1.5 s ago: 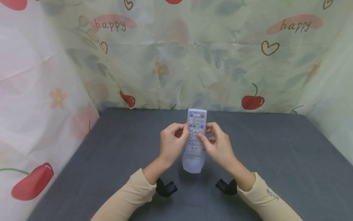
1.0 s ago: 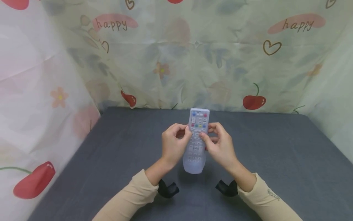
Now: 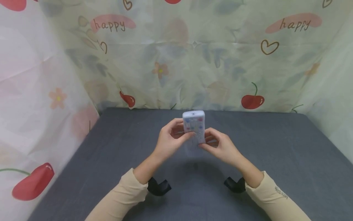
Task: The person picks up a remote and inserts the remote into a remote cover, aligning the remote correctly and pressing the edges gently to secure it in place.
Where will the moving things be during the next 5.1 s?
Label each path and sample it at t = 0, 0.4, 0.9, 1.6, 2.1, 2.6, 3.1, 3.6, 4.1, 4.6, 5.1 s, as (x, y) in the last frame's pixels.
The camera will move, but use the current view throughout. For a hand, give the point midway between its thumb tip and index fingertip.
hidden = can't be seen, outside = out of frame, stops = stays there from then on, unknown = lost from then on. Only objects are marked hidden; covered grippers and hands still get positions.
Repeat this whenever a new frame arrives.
white remote in translucent silicone cover: (194, 131) (202, 151) (195, 156) (194, 153) (193, 154) (192, 157) (193, 159) (192, 158) (191, 159) (195, 160) (197, 157)
left hand: (192, 127) (186, 128) (188, 128) (190, 127) (192, 131) (193, 132) (195, 134) (195, 133) (194, 132) (200, 132) (202, 131)
right hand: (198, 140) (207, 137) (203, 143) (200, 139) (201, 139) (199, 140) (201, 142) (201, 141) (202, 139) (206, 129) (207, 125)

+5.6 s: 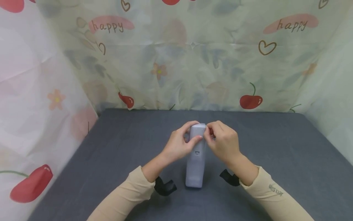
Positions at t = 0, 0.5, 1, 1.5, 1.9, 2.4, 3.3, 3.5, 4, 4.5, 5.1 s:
white remote in translucent silicone cover: (196, 156) (196, 152) (196, 152) (199, 151) (199, 153) (199, 158) (197, 158) (197, 158) (197, 153) (192, 151) (194, 148)
left hand: (200, 130) (197, 126) (196, 126) (187, 127) (189, 132) (189, 139) (185, 126) (184, 126) (185, 131) (186, 131) (193, 130)
right hand: (208, 129) (202, 127) (199, 129) (201, 129) (200, 131) (198, 134) (198, 134) (197, 135) (198, 131) (196, 128) (199, 125)

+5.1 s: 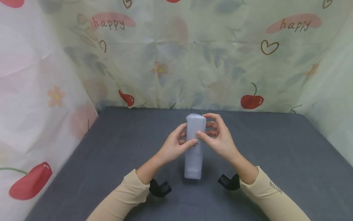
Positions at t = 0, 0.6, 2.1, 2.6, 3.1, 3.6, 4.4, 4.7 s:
white remote in translucent silicone cover: (195, 148) (195, 148) (195, 148) (196, 151) (191, 150) (191, 150) (194, 157) (194, 157)

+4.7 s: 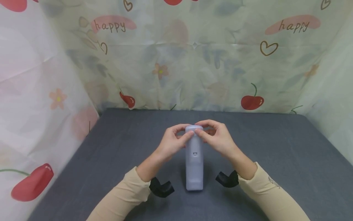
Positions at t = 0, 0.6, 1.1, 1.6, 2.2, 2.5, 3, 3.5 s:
white remote in translucent silicone cover: (194, 158) (192, 149) (197, 131) (195, 140) (194, 139) (195, 140) (198, 143) (199, 147)
left hand: (193, 129) (186, 119) (186, 130) (188, 131) (189, 132) (189, 133) (192, 145) (194, 149)
right hand: (195, 127) (193, 139) (199, 135) (199, 141) (200, 135) (198, 138) (201, 140) (202, 143)

